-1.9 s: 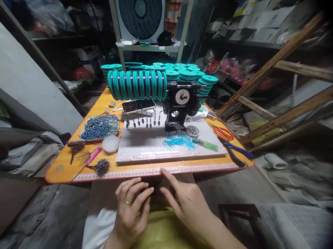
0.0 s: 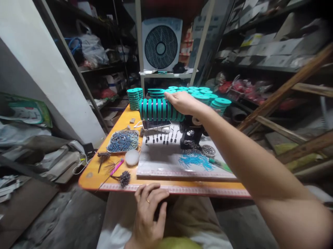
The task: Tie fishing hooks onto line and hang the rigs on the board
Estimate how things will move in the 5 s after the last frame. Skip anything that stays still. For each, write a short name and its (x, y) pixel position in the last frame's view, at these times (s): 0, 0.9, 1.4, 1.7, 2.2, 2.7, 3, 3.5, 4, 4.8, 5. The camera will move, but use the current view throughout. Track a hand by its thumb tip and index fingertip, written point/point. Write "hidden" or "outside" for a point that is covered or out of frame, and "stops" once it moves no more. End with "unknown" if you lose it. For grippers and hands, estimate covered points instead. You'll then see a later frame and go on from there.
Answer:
fishing line rig with sinker: (175, 140) (175, 136) (172, 159) (170, 164) (171, 164) (166, 162) (171, 163) (171, 160) (175, 160) (174, 159) (176, 165)
left hand: (162, 202)/(170, 197) (181, 136)/(176, 140) (176, 145)/(173, 151) (171, 148)/(170, 148) (188, 205)/(193, 207) (171, 199)/(174, 201) (171, 195)/(173, 196) (174, 188)/(173, 189) (183, 189)/(183, 191) (184, 189)/(185, 192) (179, 187)/(178, 191)
right hand: (164, 92)/(169, 103) (219, 129)/(211, 113) (179, 166)/(177, 146) (178, 186)/(168, 188) (208, 200)/(199, 204) (181, 173)/(176, 165) (180, 178)/(177, 172) (187, 168)/(184, 167) (184, 186)/(181, 190) (189, 202)/(187, 198) (184, 170)/(183, 174)

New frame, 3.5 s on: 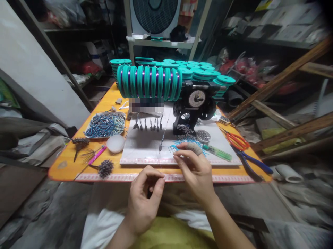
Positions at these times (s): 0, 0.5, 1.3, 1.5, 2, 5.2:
fishing line rig with sinker: (161, 147) (166, 148) (164, 147) (166, 152) (162, 157) (165, 145)
left hand: (162, 179)/(160, 179) (172, 181)/(171, 182) (173, 181)/(174, 183) (167, 180)/(166, 183) (161, 160)/(160, 154) (161, 176)/(169, 173)
right hand: (178, 157)/(175, 155) (172, 179)/(169, 180) (177, 197)/(175, 193) (174, 160)/(172, 163) (162, 166)/(161, 166) (187, 192)/(186, 180)

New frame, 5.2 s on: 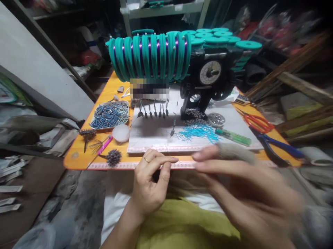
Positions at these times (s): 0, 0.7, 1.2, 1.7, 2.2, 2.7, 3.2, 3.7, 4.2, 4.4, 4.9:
fishing line rig with sinker: (172, 131) (162, 133) (163, 135) (171, 138) (164, 136) (167, 138) (166, 137) (168, 138) (165, 137) (168, 138) (165, 137)
left hand: (169, 164)/(178, 161) (178, 162)/(173, 164) (178, 166)/(177, 169) (176, 167)/(175, 169) (176, 168)/(175, 171) (174, 168)/(174, 172) (175, 168)/(175, 172) (174, 168)/(175, 173) (175, 169)/(175, 173) (174, 169)/(176, 173) (176, 168)/(178, 171)
right hand: (199, 182)/(198, 169) (186, 162)/(181, 159) (184, 164)/(181, 162) (180, 164)/(178, 160) (179, 165)/(180, 161) (178, 164)/(179, 160) (177, 165)/(179, 161) (178, 166)/(181, 161) (178, 166)/(181, 161) (178, 166)/(183, 161) (178, 163)/(182, 158)

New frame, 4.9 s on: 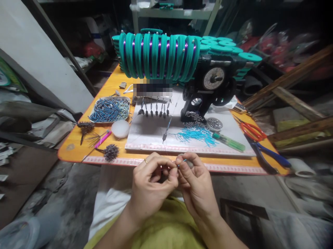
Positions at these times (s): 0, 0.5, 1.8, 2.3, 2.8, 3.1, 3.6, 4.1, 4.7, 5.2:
left hand: (174, 167)/(175, 169) (171, 167)/(171, 171) (169, 168)/(170, 171) (169, 167)/(171, 173) (172, 168)/(173, 173) (169, 168)/(171, 173) (170, 168)/(169, 172) (173, 170)/(172, 173) (171, 173)/(172, 176) (171, 174)/(173, 178)
right hand: (176, 162)/(180, 158) (175, 167)/(178, 157) (174, 167)/(174, 158) (174, 166)/(177, 157) (176, 168)/(183, 160) (173, 168)/(184, 158) (178, 172)/(185, 161) (179, 174)/(174, 170) (180, 175)/(185, 162) (179, 176)/(185, 164)

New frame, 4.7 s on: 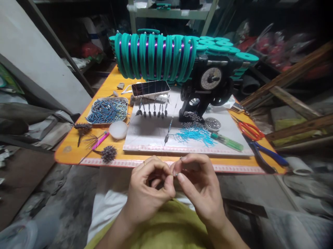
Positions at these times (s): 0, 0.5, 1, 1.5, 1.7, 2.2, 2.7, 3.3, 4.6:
left hand: (169, 174)/(170, 177) (169, 175)/(171, 179) (169, 174)/(171, 177) (170, 176)/(171, 178) (170, 176)/(171, 179) (172, 175)/(173, 177) (176, 176)/(177, 162) (172, 173)/(174, 175) (169, 166)/(168, 170)
right hand: (178, 176)/(183, 163) (177, 177)/(183, 164) (177, 176)/(182, 163) (176, 176)/(179, 164) (176, 177)/(178, 165) (178, 177)/(179, 164) (183, 176)/(182, 158) (185, 175)/(181, 156) (173, 170)/(168, 167)

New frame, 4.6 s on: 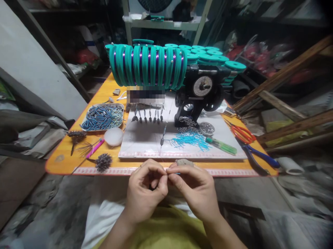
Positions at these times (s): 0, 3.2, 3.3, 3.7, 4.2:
pink-handled needle tool: (94, 149) (73, 144) hidden hidden hidden
fishing line rig with sinker: (162, 141) hidden hidden (166, 138) (169, 137)
left hand: (165, 173)/(164, 177) (169, 164)/(170, 161) (165, 162)/(164, 162) (157, 155)/(155, 159) (157, 153)/(155, 159)
right hand: (169, 177)/(164, 174) (71, 149)/(77, 138) (129, 157)/(124, 146) (185, 167)/(172, 158) (180, 168)/(168, 157)

